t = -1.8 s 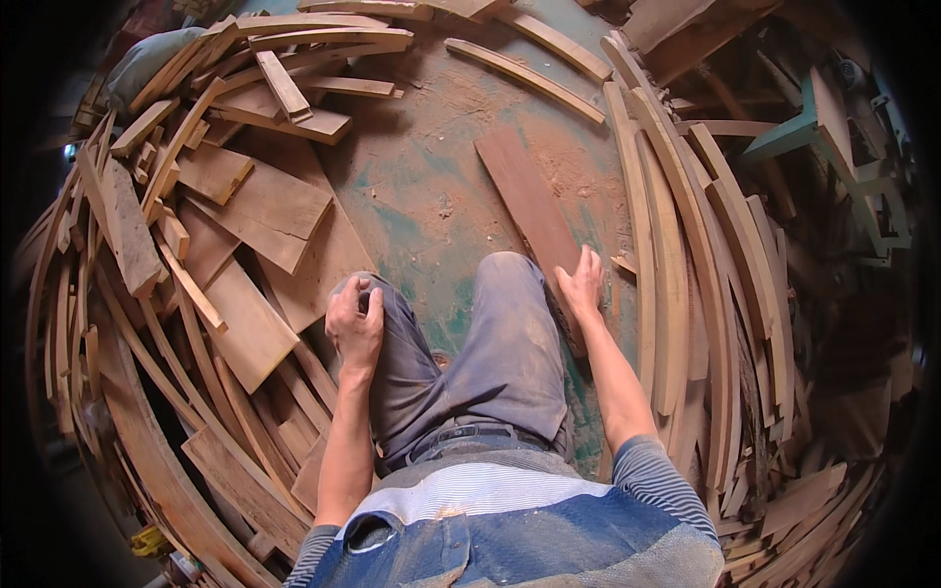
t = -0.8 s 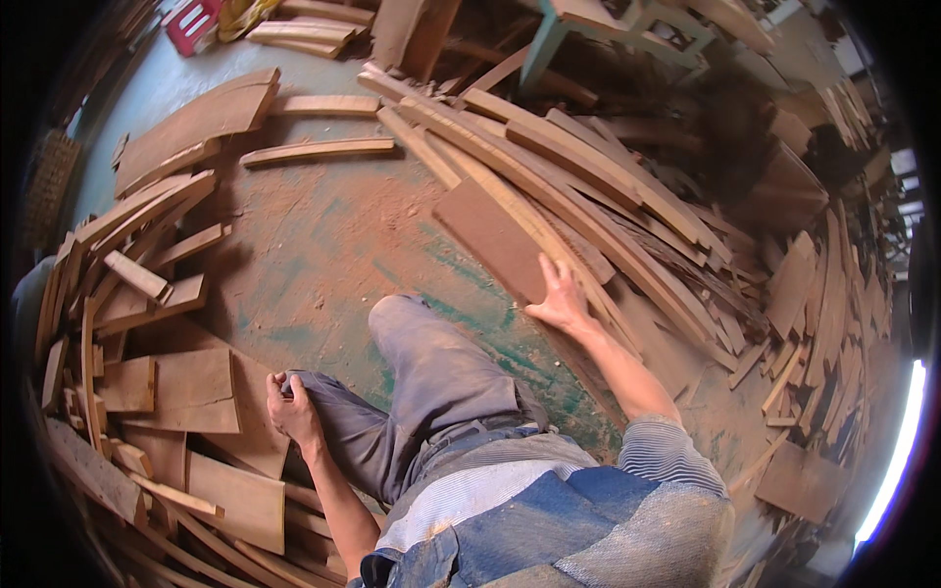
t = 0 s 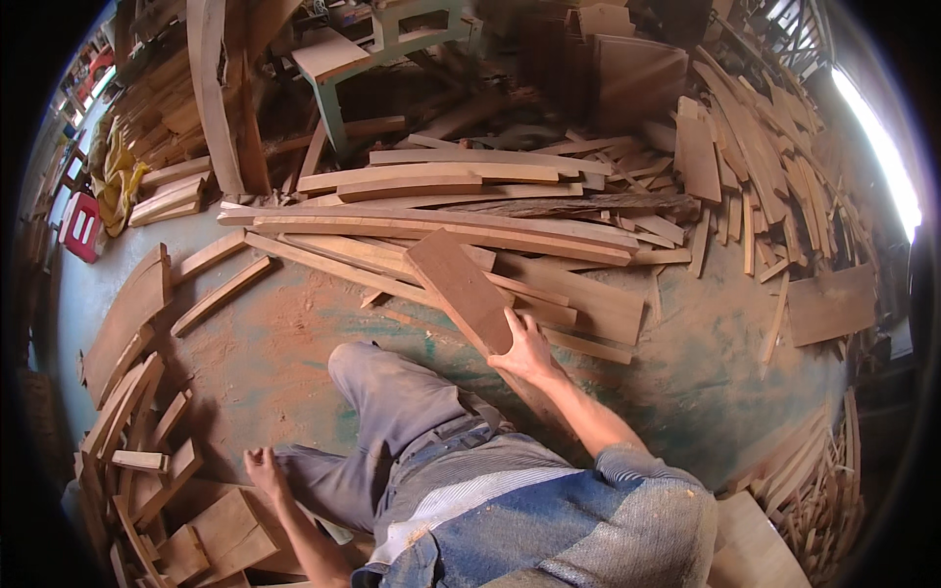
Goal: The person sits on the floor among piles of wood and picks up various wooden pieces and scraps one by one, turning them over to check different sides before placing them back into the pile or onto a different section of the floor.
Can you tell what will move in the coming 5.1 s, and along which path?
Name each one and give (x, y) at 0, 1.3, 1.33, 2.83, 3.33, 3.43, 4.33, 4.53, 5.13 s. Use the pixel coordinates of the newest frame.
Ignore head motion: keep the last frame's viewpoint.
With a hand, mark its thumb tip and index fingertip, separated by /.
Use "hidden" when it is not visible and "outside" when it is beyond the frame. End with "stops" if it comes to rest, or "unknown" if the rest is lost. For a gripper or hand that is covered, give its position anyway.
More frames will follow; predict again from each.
long thick curved beam with knots: hidden hidden hidden (196, 509) (217, 436) (218, 434) (218, 477) (250, 452) (394, 280)
left hand: (266, 446)/(261, 451) outside outside (260, 459)/(269, 442) (218, 512)/(228, 479) (238, 512)/(251, 482) (173, 497)/(179, 484) (168, 520)/(170, 504) (377, 275)/(365, 262)
right hand: (499, 358)/(516, 304) (325, 398)/(308, 393) (328, 392)/(312, 388) (287, 407)/(287, 404) (350, 284)/(352, 292) (360, 286)/(364, 294) (401, 346)/(397, 343) (382, 306)/(381, 310) (559, 468)/(564, 457)

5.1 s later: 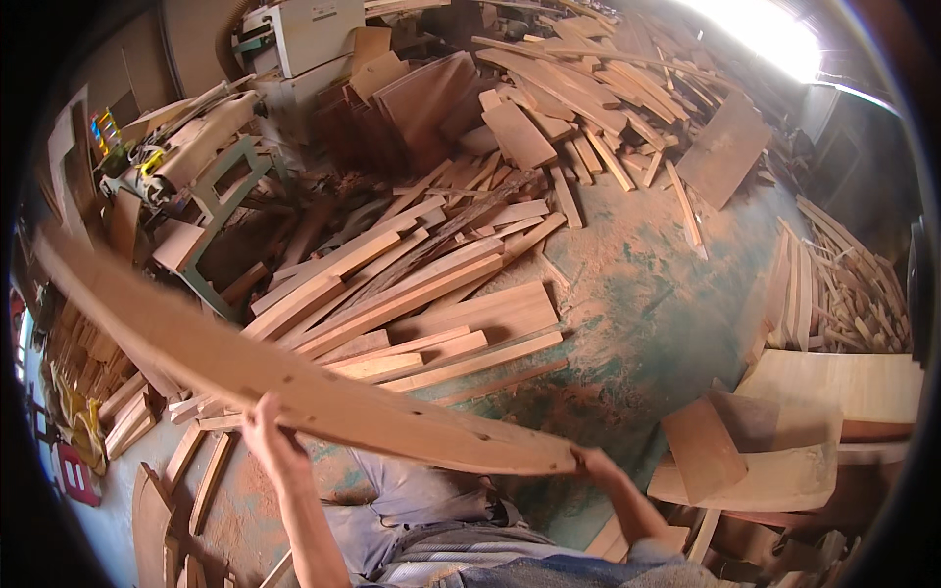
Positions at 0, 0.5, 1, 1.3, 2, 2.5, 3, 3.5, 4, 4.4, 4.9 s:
long thick curved beam with knots: (301, 394) (573, 155) (331, 224) stops
long pale curved wooden rail: outside outside outside outside outside outside outside (225, 550) (274, 491) (262, 492) (287, 480)
left hand: (268, 394)/(263, 390) (521, 274)/(476, 214) unknown
right hand: (566, 465)/(565, 454) (578, 364)/(596, 347) (567, 434)/(596, 424) (574, 420)/(588, 402) (433, 392)/(430, 382) (352, 425)/(351, 415) (306, 535)/(293, 514) (361, 402)/(353, 385) (469, 329)/(466, 304) (440, 350)/(445, 338) (472, 311)/(490, 300)

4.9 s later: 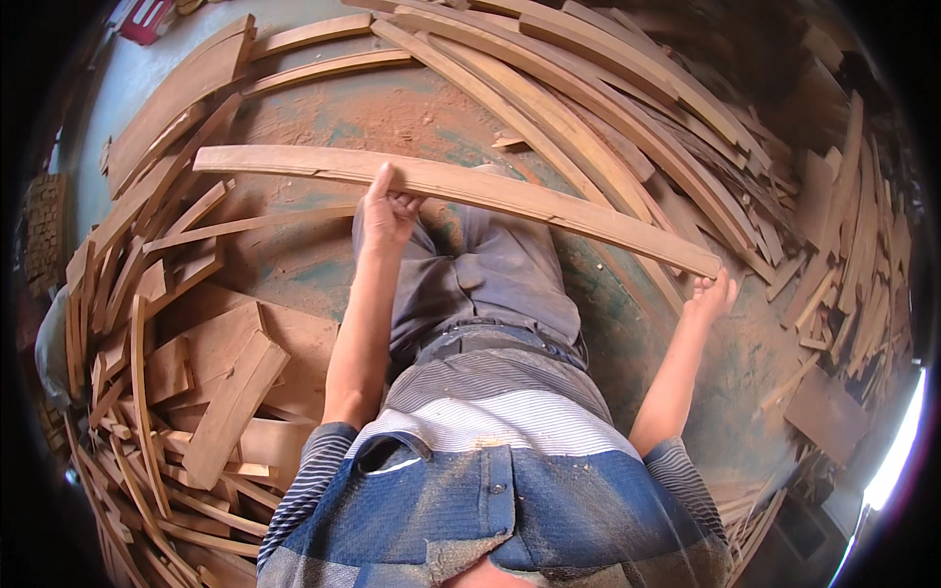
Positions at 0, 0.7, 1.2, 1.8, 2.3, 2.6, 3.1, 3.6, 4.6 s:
long pale curved wooden rail: (463, 185) (500, 218) (495, 213) (526, 167) (474, 131) (462, 135) (448, 137) (441, 130) (580, 66)
left hand: (385, 165)/(401, 166) (320, 212)/(365, 181) (310, 202)/(345, 192) (384, 178)/(401, 177) (406, 160)/(397, 160) (392, 217)/(378, 206) stops
right hand: (723, 270)/(730, 277) (731, 252)/(723, 241) (736, 258)/(727, 243) (770, 268)/(768, 245) (679, 188)/(694, 177) (560, 191)/(570, 155) (552, 187)/(557, 157) (552, 187)/(562, 158) (661, 186)/(682, 165)

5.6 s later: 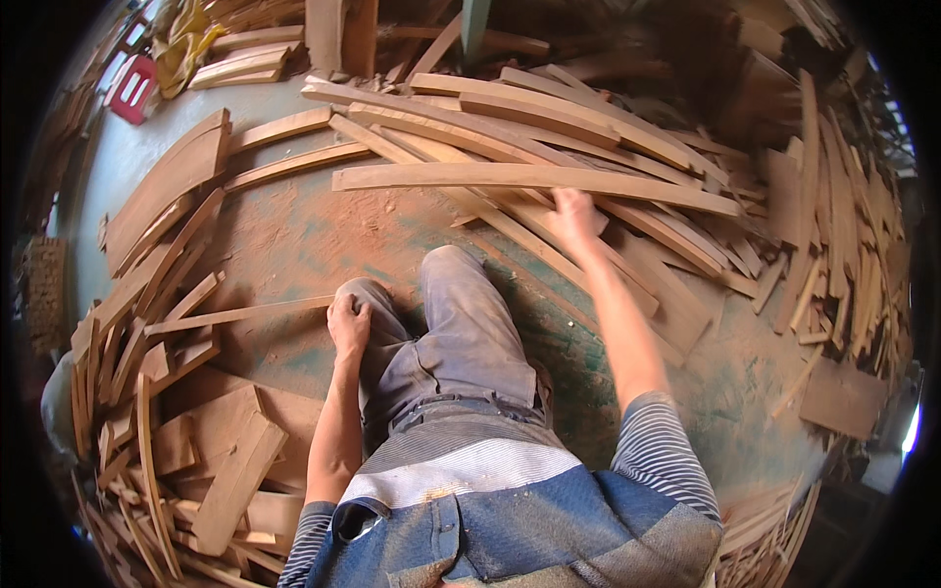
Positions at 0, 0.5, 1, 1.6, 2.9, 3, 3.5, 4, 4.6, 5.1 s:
long pale curved wooden rail: (537, 178) (521, 176) (515, 194) (528, 134) (483, 168) stops
short wide tan plank: (240, 479) (240, 479) (240, 479) (240, 479) (240, 479) (240, 479) (240, 479) (240, 479) (240, 492) (236, 425)
left hand: (367, 305)/(356, 299) (346, 322)/(328, 314) (316, 317)/(301, 311) (307, 314)/(291, 309) (285, 348)/(280, 348) (286, 387)/(283, 388) (344, 425)/(344, 428) (268, 462)/(287, 468) (251, 475)/(260, 477) (240, 428)/(242, 425)
right hand: (555, 212)/(554, 194) (592, 203)/(586, 175) (585, 220)/(583, 197) (613, 164)/(614, 133) (481, 265)/(482, 259) (479, 262)/(480, 256) (466, 258)/(467, 253) (488, 252)/(487, 246) (480, 249)/(480, 243) (480, 254)/(477, 247)

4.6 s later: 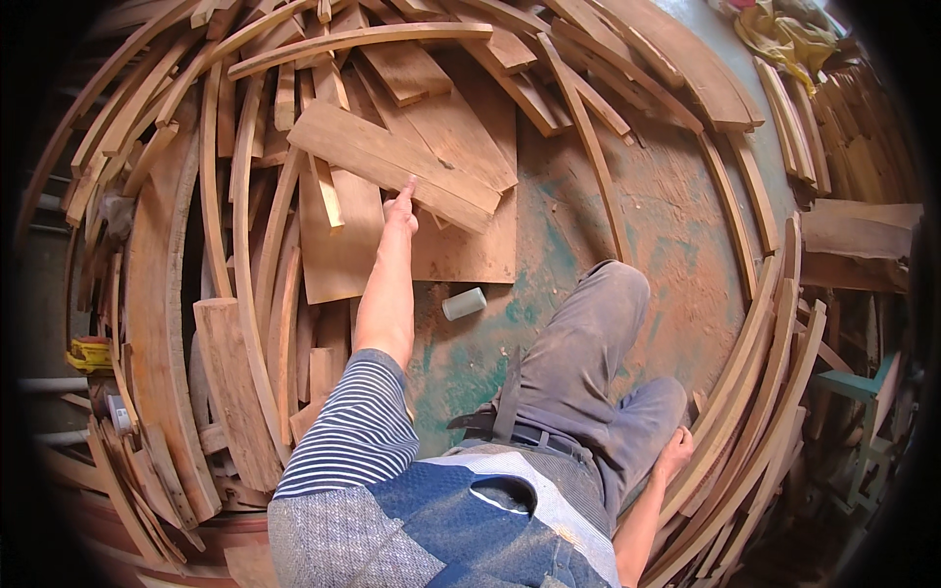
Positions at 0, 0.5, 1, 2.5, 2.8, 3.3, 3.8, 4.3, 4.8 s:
short wide tan plank: (394, 165) (514, 185) (747, 378) outside hidden hidden hidden hidden hidden
left hand: (413, 177)/(407, 183) (496, 181)/(488, 176) (689, 332)/(694, 317) (640, 263)/(639, 246) (503, 251)/(489, 237) (451, 212)/(443, 217) (451, 203)/(448, 208) (445, 210)/(442, 214) (443, 209)/(438, 215)
right hand: (681, 430)/(682, 426) (677, 432)/(680, 425) (725, 384)/(715, 359) unknown

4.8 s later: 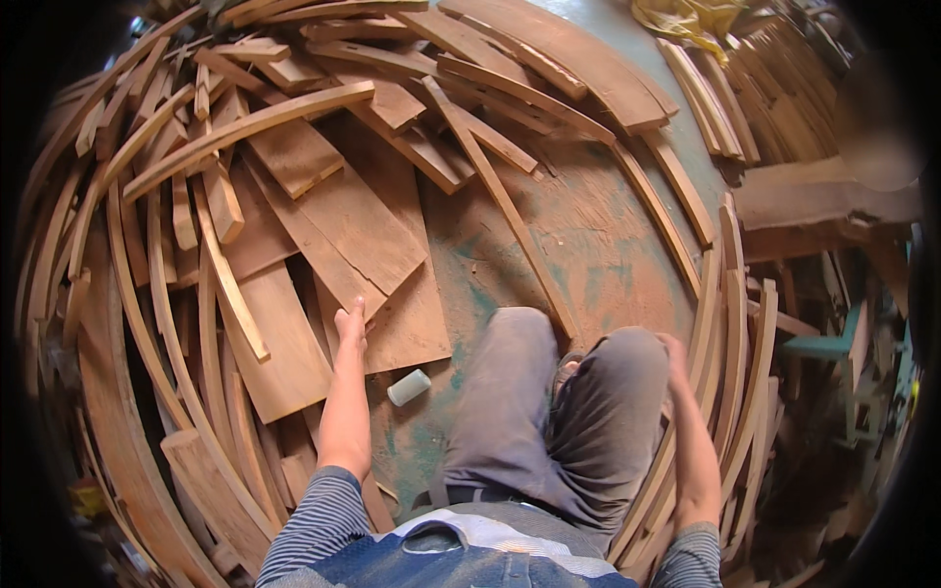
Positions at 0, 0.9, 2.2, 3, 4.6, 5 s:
thin curved wooden slat: (503, 200) (623, 144) (847, 484) hidden hidden hidden
tapered curved wooden piece: (528, 96) (528, 96) (528, 96) (528, 96) (645, 168) (662, 190)
left hand: (360, 297)/(358, 303) (348, 194)/(323, 188) (582, 190)/(576, 179) (493, 128)/(471, 125) (660, 166)/(661, 172) (679, 161)/(681, 184)
right hand: (649, 344)/(649, 337) (650, 289)/(644, 300) (699, 475)/(693, 465) (670, 326)/(669, 327) (685, 270)/(690, 266) (685, 283)/(712, 269)

